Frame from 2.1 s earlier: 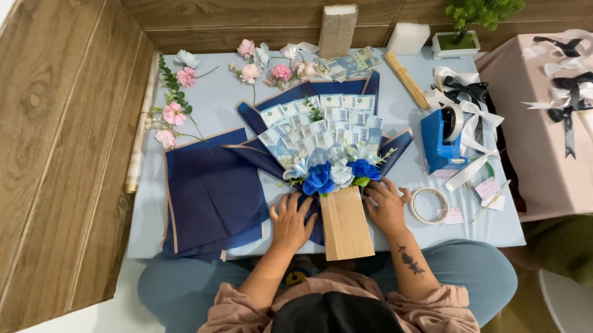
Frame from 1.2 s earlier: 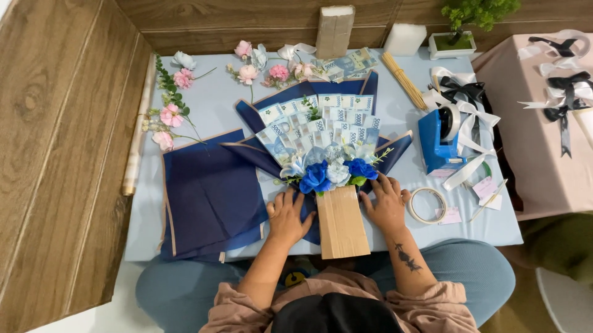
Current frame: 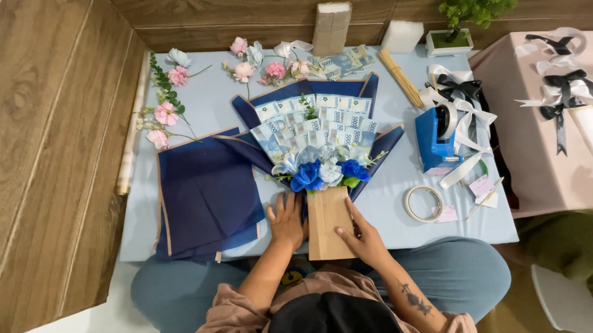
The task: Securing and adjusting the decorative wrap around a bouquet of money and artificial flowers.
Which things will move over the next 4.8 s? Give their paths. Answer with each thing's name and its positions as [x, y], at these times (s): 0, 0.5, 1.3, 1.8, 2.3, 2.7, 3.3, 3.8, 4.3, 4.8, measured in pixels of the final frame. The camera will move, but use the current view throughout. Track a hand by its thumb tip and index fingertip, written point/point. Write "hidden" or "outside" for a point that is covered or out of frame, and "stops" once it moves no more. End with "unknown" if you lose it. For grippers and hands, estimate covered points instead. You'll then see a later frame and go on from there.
right hand: [340, 229]/[348, 196] [345, 235]/[349, 204] [347, 235]/[350, 204] [343, 237]/[347, 206] [343, 239]/[347, 208] [344, 238]/[348, 208] [344, 239]/[348, 207] [343, 239]/[348, 208] [340, 240]/[345, 209] [339, 241]/[345, 210]

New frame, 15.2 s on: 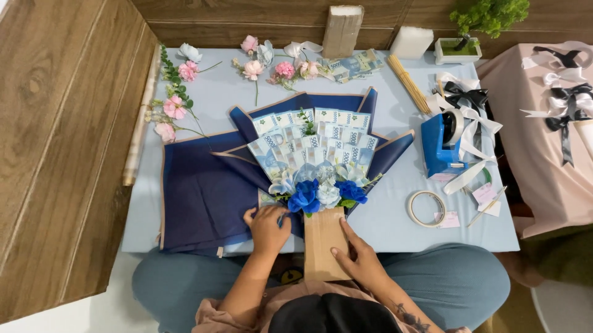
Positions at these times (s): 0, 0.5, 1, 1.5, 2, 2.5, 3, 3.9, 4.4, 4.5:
left hand: [285, 216]/[287, 213] [333, 231]/[332, 223] [334, 232]/[332, 221] [339, 244]/[340, 219] stops
right hand: [335, 253]/[343, 219] [344, 252]/[345, 221] [347, 243]/[350, 237] [360, 225]/[352, 210] [360, 226]/[353, 210] [360, 226]/[358, 207] [360, 230]/[363, 211] [356, 233]/[358, 221] stops

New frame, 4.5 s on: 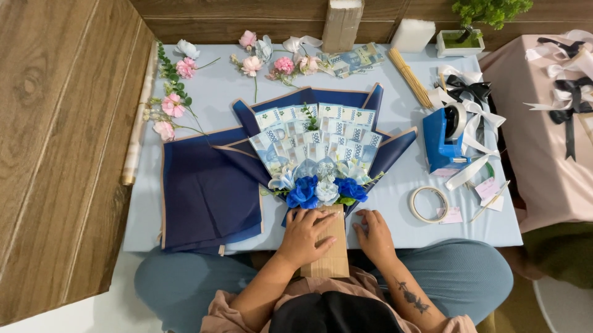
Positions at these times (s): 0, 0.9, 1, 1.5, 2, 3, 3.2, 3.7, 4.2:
left hand: [335, 241]/[338, 217] [346, 236]/[338, 215] [348, 236]/[343, 216] [346, 236]/[343, 216] [345, 234]/[343, 215] [346, 240]/[341, 218] stops
right hand: [355, 227]/[358, 215] [349, 214]/[351, 216] [348, 215]/[353, 217] [352, 211]/[355, 212] [348, 207]/[351, 209] [360, 212]/[360, 193] [361, 211]/[362, 192] [392, 188]/[388, 182] [461, 139]/[462, 145]

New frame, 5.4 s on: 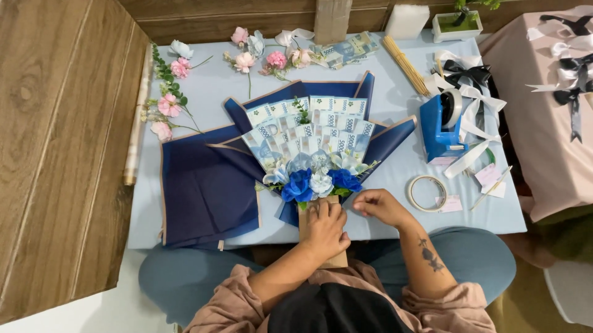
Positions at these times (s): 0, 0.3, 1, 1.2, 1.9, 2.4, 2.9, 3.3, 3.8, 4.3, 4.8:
piece of clear tape: [357, 209] [345, 208] [349, 209] [348, 210] [346, 208] [344, 206] [344, 208] [344, 208] [342, 210] [341, 211] hidden
left hand: [344, 235]/[340, 210] [344, 235]/[341, 211] [344, 234]/[339, 212] [344, 235]/[340, 213] [343, 234]/[339, 211] [344, 233]/[341, 208] [348, 236]/[344, 206] [347, 232]/[342, 204] [347, 232]/[338, 204] [347, 232]/[336, 208] [312, 217]/[317, 214]
right hand: [355, 208]/[354, 207] [346, 207]/[345, 209] [350, 206]/[352, 201] [351, 210]/[351, 205] [347, 207]/[346, 203] [347, 206]/[349, 202] [349, 210]/[349, 208] [348, 210]/[350, 209] [344, 209]/[344, 208] [344, 208]/[346, 213] [332, 212]/[347, 213]

